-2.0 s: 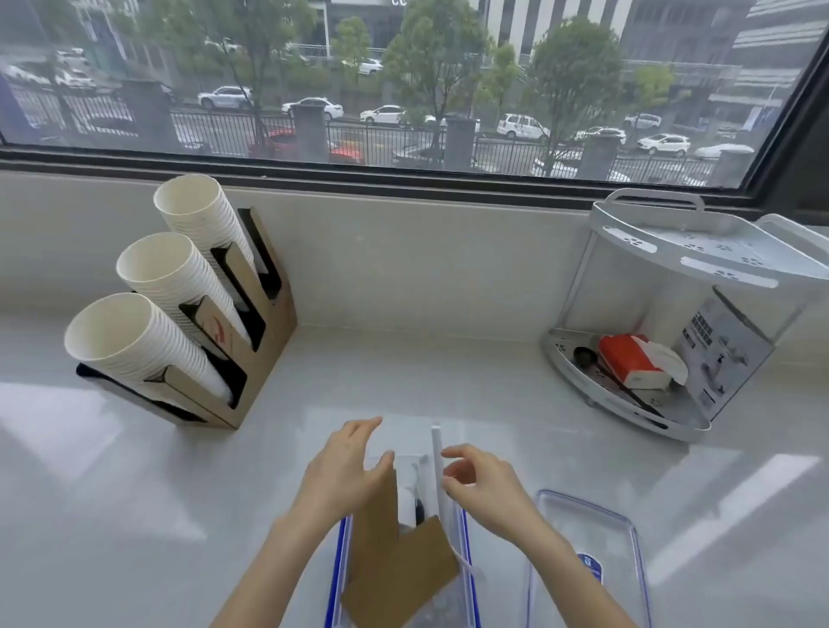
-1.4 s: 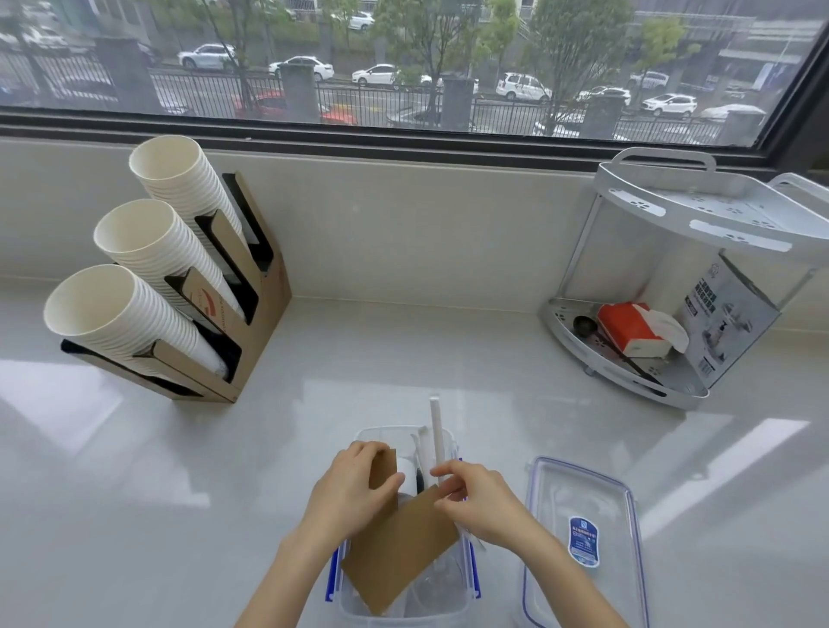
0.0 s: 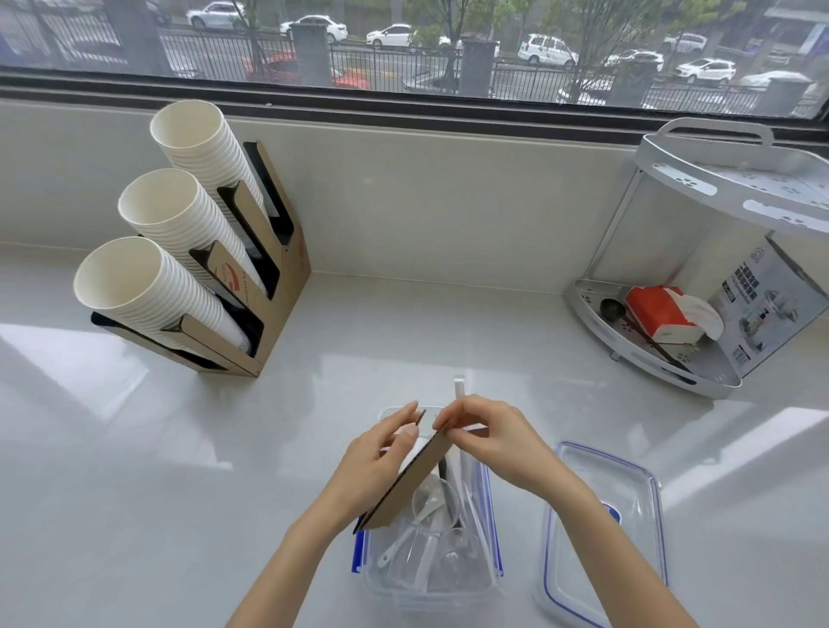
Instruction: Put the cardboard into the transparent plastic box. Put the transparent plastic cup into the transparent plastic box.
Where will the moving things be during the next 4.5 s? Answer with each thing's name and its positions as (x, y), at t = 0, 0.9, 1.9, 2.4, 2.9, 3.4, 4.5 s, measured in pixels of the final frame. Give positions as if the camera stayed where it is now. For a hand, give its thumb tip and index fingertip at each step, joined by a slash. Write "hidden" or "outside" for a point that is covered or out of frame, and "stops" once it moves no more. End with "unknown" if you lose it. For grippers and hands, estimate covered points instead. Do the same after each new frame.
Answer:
brown cardboard sleeves: (405, 479) (375, 519) (379, 559) (391, 595) (404, 579) stops
left hand: (411, 422)/(423, 395) (389, 435)/(400, 435) (383, 476)/(376, 456) (399, 474)/(394, 468) (431, 530)/(416, 512) (441, 513)/(427, 501) (435, 514)/(401, 449)
right hand: (452, 430)/(434, 430) (406, 457)/(387, 436) (381, 515)/(375, 488) (448, 471)/(439, 449) (457, 466)/(445, 463) (490, 429)/(473, 430) (446, 457)/(436, 469)

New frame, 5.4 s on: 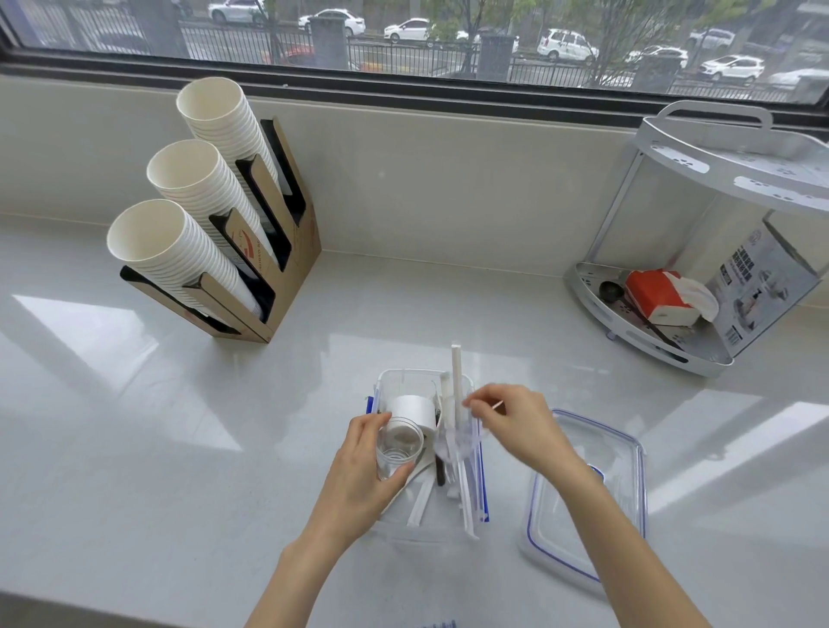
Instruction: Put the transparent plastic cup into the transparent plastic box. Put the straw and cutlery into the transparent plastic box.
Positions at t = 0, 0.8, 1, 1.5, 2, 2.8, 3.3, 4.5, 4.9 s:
stack of clear plastic cups: (399, 444) (408, 436) (405, 430) (385, 434) (400, 444) (409, 490) (418, 503) stops
left hand: (415, 451)/(393, 399) (424, 451)/(397, 387) (417, 446)/(405, 400) (394, 431)/(374, 390) (408, 435)/(384, 396) (416, 460)/(413, 437) (401, 424)/(397, 401) (410, 404)/(405, 375) (442, 411)/(437, 420)
right hand: (473, 396)/(458, 401) (422, 412)/(414, 411) (430, 405)/(421, 411) (419, 477)/(402, 466) (443, 469)/(443, 469) (422, 465)/(412, 463) (427, 428)/(421, 417) (427, 385)/(423, 377) (479, 387)/(473, 374)

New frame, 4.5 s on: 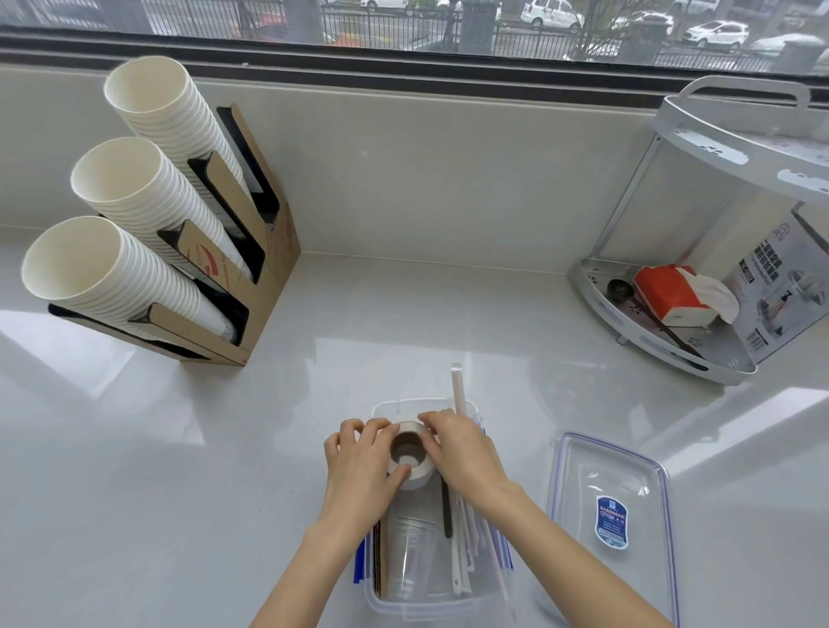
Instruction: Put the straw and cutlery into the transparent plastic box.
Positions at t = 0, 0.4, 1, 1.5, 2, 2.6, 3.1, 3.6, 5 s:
white label roll: (411, 454) (428, 472) stops
bunch of paper-wrapped straws: (473, 511) (473, 511) (488, 496) (493, 502) (492, 510) (495, 514) (493, 510) (471, 490) (555, 427)
plastic spoon and fork bunch: (447, 508) (447, 508) (466, 477) (475, 479) (472, 487) (479, 497) (483, 489) (471, 452) (464, 449)
left hand: (408, 444)/(400, 407) (446, 454)/(439, 461) (482, 489)/(457, 487) (481, 490)/(468, 481) (489, 500)/(474, 476) (498, 488)/(491, 477) (488, 472)/(505, 461) (468, 454)/(479, 431) (470, 424)/(466, 426)
right hand: (426, 420)/(421, 407) (487, 422)/(478, 404) (489, 452)/(484, 445) (489, 451)/(484, 445) (488, 452)/(481, 450) (489, 452)/(483, 449) (487, 451)/(483, 446) (492, 409)/(493, 393) (492, 352)/(494, 374)

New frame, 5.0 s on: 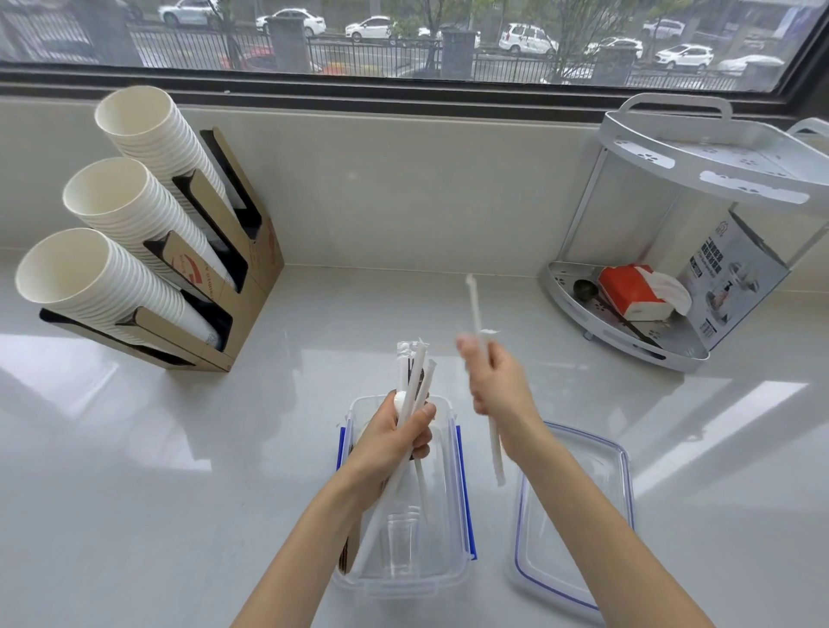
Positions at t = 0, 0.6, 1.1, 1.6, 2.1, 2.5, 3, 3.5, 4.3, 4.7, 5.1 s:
bunch of paper-wrapped straws: (484, 382) (488, 353) (439, 417) (443, 412) (463, 392) (463, 396) (481, 389) (509, 374) (484, 415) (438, 466) (425, 476)
plastic spoon and fork bunch: (412, 408) (410, 413) (381, 388) (377, 392) (398, 394) (411, 393) (418, 394) (400, 409) (394, 479) (379, 480) (365, 463)
left hand: (435, 406)/(432, 408) (425, 432)/(433, 401) (398, 377)/(397, 356) (377, 364)/(395, 360) (391, 370)/(425, 368) (432, 386)/(438, 379) (427, 396)/(441, 385) (417, 413)/(426, 405) (396, 491)/(386, 494) (376, 487)/(370, 489) (368, 470)/(360, 481)
right hand: (451, 338)/(454, 358) (495, 318)/(479, 341) (388, 411)/(413, 413) (418, 392)/(411, 408) (425, 369)/(436, 386) (417, 372)/(427, 377) (452, 355)/(454, 377) (508, 332)/(494, 345) (465, 374)/(465, 383) (431, 444)/(432, 425) (423, 466)/(444, 413)

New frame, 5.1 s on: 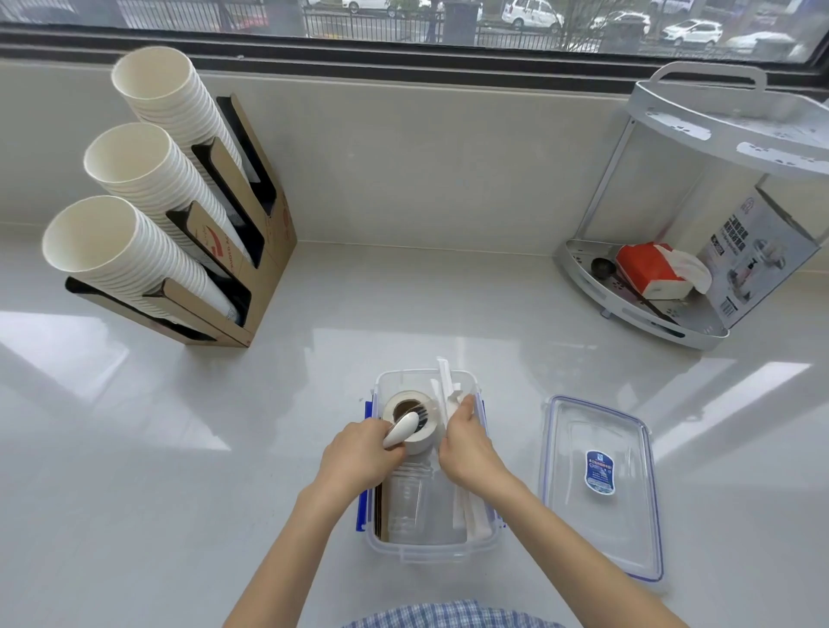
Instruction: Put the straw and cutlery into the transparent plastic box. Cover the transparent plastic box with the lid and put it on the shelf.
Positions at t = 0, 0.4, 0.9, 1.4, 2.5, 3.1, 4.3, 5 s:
bunch of paper-wrapped straws: (457, 447) (451, 455) (451, 469) (451, 475) (480, 469) stops
plastic spoon and fork bunch: (395, 435) (395, 428) (391, 417) (395, 409) (461, 445) stops
clear lid with blue rim: (600, 478) (600, 478) (600, 478) (600, 478) (600, 478) (600, 478) (603, 481) (577, 431)
left hand: (398, 442)/(391, 453) (400, 431)/(390, 445) (399, 419)/(386, 437) (399, 415)/(391, 424) (471, 471)/(460, 438) (468, 443)/(474, 431) (565, 475)/(541, 461) (525, 434)/(513, 400)
right hand: (450, 438)/(470, 387) (448, 459)/(467, 407) (456, 428)/(441, 390) (456, 437)/(447, 426) (481, 419)/(475, 401) (485, 420)/(477, 401) (646, 509)/(652, 510) (623, 454)/(626, 432)

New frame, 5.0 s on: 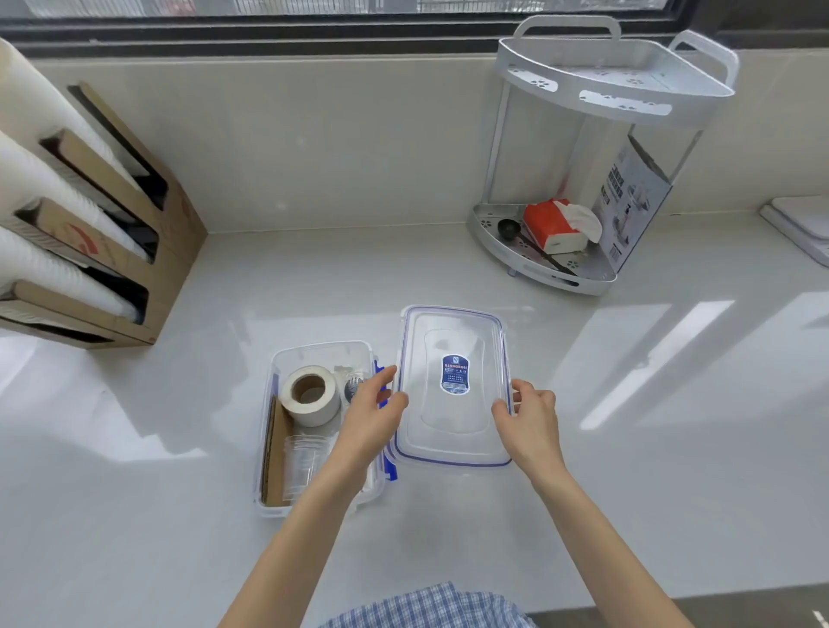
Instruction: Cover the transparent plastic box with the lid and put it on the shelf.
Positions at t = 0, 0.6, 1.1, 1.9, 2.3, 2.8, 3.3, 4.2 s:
clear lid with blue rim: (453, 382) (325, 413) (316, 416) stops
left hand: (399, 390)/(395, 361) (268, 438)/(269, 405) (267, 441)/(263, 412) (268, 440)/(266, 416) (266, 440)/(265, 414) (267, 437)/(260, 412) (272, 437)/(252, 424) (268, 437)/(261, 417)
right hand: (499, 398)/(509, 378) (380, 416)/(389, 395) (368, 419)/(378, 397) (363, 420)/(390, 416) (364, 420)/(383, 408) stops

